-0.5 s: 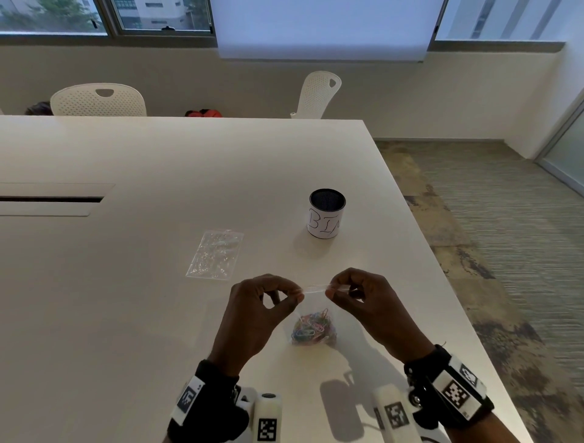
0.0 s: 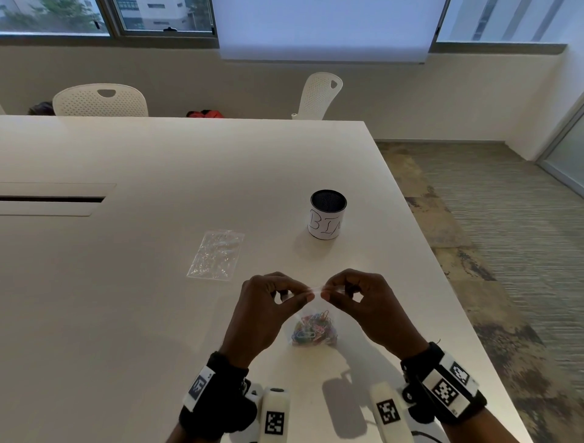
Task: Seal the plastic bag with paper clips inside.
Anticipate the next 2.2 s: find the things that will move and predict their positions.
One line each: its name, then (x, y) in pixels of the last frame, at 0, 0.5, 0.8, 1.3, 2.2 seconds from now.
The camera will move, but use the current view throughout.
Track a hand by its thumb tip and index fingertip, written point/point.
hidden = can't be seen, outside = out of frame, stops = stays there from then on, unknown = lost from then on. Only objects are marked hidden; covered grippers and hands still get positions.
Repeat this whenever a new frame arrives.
clear plastic bag of colorful paper clips: (314, 322) (313, 321) (301, 305) (273, 296) (263, 267)
left hand: (309, 296)/(310, 293) (309, 296)/(310, 294) (294, 292)/(289, 295) (262, 275)/(260, 277) (212, 327)/(217, 323)
right hand: (325, 294)/(326, 294) (323, 291)/(327, 296) (320, 289)/(321, 285) (269, 314)/(262, 291) (266, 268)/(269, 238)

